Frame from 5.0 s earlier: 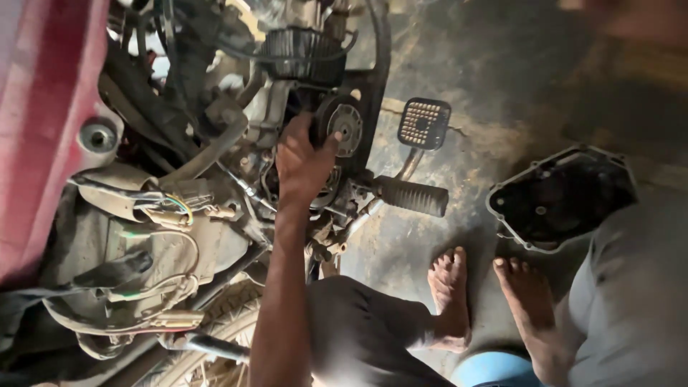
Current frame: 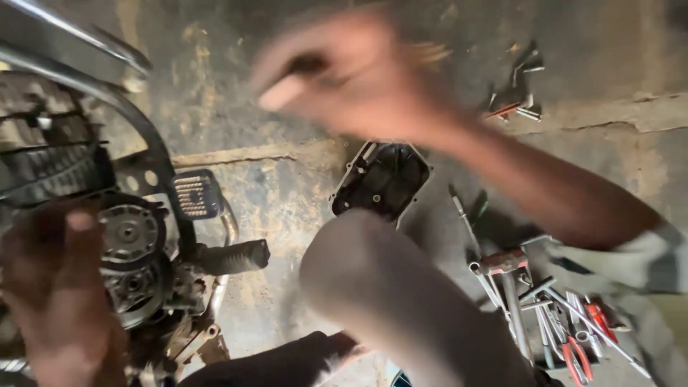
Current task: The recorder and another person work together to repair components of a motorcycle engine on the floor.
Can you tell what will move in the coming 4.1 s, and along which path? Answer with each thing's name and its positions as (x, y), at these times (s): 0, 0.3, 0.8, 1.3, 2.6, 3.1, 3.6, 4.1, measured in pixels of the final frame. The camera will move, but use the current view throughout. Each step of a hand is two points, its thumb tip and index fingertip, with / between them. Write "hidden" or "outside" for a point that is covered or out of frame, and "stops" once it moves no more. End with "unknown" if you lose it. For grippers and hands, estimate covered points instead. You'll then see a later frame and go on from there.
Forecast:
round metal clutch drum: (127, 231) (122, 225) (114, 216) (107, 208) (111, 224) (110, 222) (117, 214) (115, 216)
left hand: (97, 222)/(53, 216) (31, 253)/(42, 222) (60, 251)/(74, 226) (33, 250)/(53, 240) (77, 244)/(96, 243) (81, 246)/(97, 240) (73, 251)/(94, 241) (73, 250)/(93, 242)
right hand: (280, 96)/(272, 89) outside/(40, 332) (50, 246)/(25, 253) (101, 225)/(66, 225) (154, 235)/(135, 239) (157, 232)/(119, 218) (175, 221)/(125, 200) (164, 225)/(139, 228)

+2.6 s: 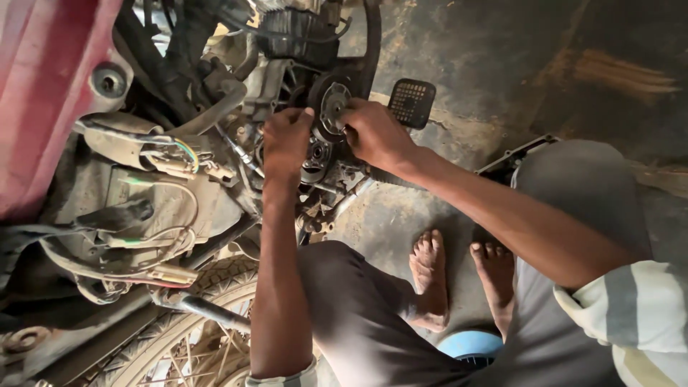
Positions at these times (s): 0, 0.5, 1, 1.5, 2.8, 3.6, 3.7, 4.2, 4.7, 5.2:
left hand: (308, 107)/(308, 116) (310, 110)/(310, 113) (309, 109)/(313, 113) (309, 109)/(312, 112) (310, 110)/(311, 111) (308, 112)/(313, 114) (309, 112)/(312, 113) (312, 115)/(313, 115) (316, 124)/(314, 122) (319, 126)/(317, 124)
right hand: (353, 132)/(341, 127) (353, 131)/(341, 106) (363, 132)/(346, 97) (357, 130)/(341, 121) (363, 132)/(339, 116) (355, 131)/(351, 121) (355, 133)/(351, 122) (352, 137)/(349, 126) (361, 146)/(347, 124) (354, 143)/(355, 132)

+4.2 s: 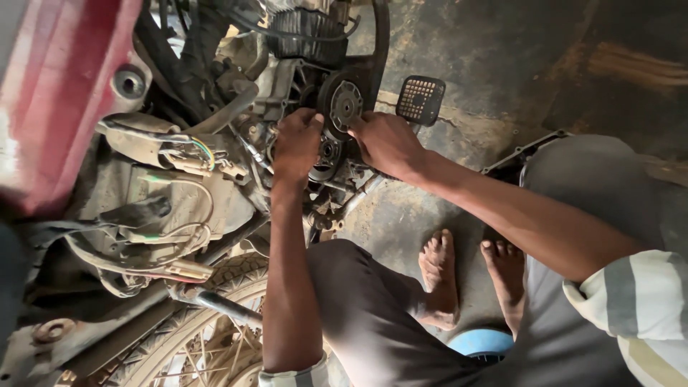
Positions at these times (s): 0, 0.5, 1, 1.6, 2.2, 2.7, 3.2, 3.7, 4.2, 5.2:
round metal clutch drum: (343, 104) (345, 110) (346, 110) (348, 118) (340, 111) (338, 106) (342, 113) stops
left hand: (320, 114)/(321, 114) (324, 123)/(321, 121) (326, 125)/(325, 123) (310, 124)/(319, 130) (326, 143)/(330, 132) (333, 142)/(335, 121) (313, 128)/(311, 117) (325, 129)/(315, 123) (331, 132)/(314, 123) (333, 133)/(317, 126)
right hand: (360, 136)/(356, 125) (368, 144)/(354, 122) (362, 142)/(362, 131) (374, 155)/(355, 127) (347, 122)/(341, 110) (351, 145)/(331, 133) (348, 123)/(342, 111) (350, 127)/(340, 114) (349, 127)/(351, 118) (346, 126)/(346, 118)

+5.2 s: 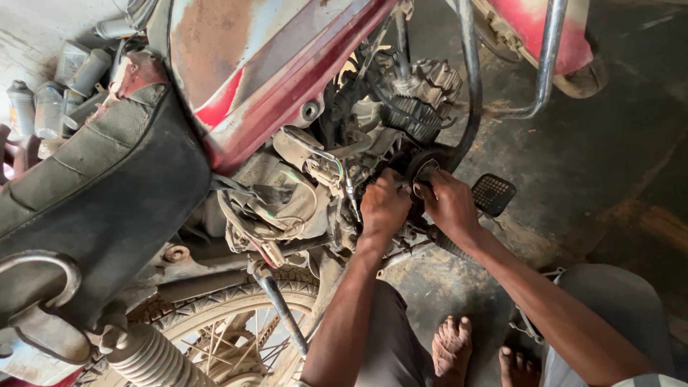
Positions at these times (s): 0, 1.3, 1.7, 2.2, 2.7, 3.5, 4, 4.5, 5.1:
round metal clutch drum: (424, 174) (421, 175) (423, 174) (425, 176) (425, 175) (425, 175) (423, 174) (422, 173) (435, 164)
left hand: (407, 189)/(396, 179) (406, 190)/(396, 182) (408, 191)/(398, 182) (404, 189)/(395, 178) (401, 190)/(398, 180) (398, 192)/(395, 182) (403, 191)/(398, 182) (405, 181)/(398, 178) (423, 156)/(420, 136)
right hand: (422, 187)/(425, 181) (418, 188)/(422, 179) (419, 181)/(426, 180) (421, 187)/(429, 180) (420, 184)/(427, 184) (422, 185)/(431, 179) (422, 189)/(428, 179) (416, 184)/(422, 186) (427, 171)/(421, 159)

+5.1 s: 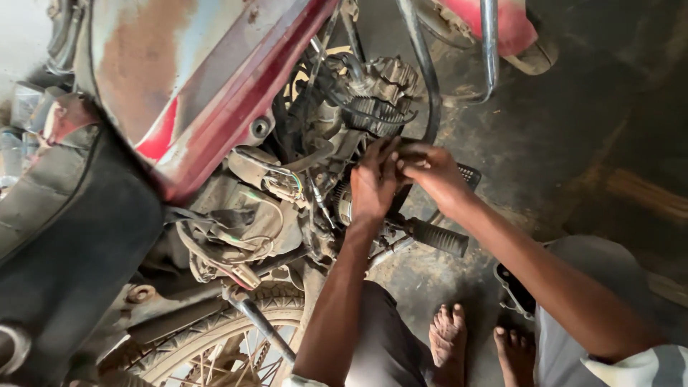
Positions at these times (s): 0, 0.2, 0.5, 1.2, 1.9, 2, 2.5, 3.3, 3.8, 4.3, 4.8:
round metal clutch drum: (406, 159) (406, 157) (398, 158) (393, 171) (393, 168) stops
left hand: (392, 154)/(387, 135) (392, 153)/(389, 133) (390, 162)/(379, 134) (383, 174)/(385, 159) (382, 177)/(371, 179) (382, 172)/(375, 162) (376, 172)/(379, 154) (378, 173)/(380, 156) (376, 170)/(380, 152) (376, 172)/(379, 157) (376, 166)/(377, 159)
right hand: (400, 168)/(392, 156) (404, 156)/(399, 148) (405, 168)/(406, 155) (416, 177)/(413, 167) (419, 179)/(417, 167) (418, 178)/(417, 167) (415, 174)/(410, 158) (412, 175)/(415, 161) (412, 175)/(417, 162) (418, 179)/(418, 162) (415, 179)/(412, 166)

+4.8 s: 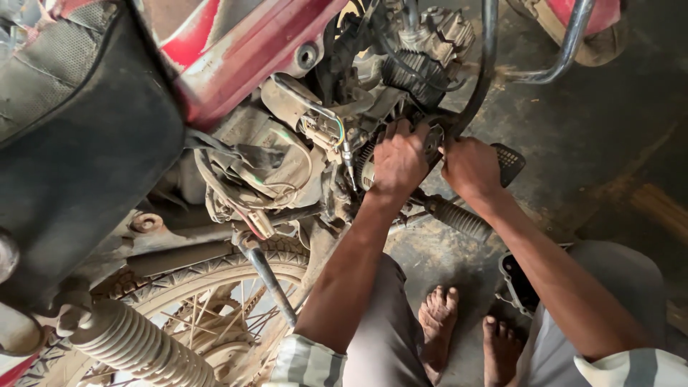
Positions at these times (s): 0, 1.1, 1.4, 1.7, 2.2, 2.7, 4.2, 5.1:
left hand: (418, 138)/(420, 130) (419, 145)/(423, 140) (425, 147)/(424, 142) (421, 149)/(420, 140) (422, 151)/(419, 141) (420, 155)/(419, 135) (421, 151)/(423, 144) (415, 152)/(422, 138)

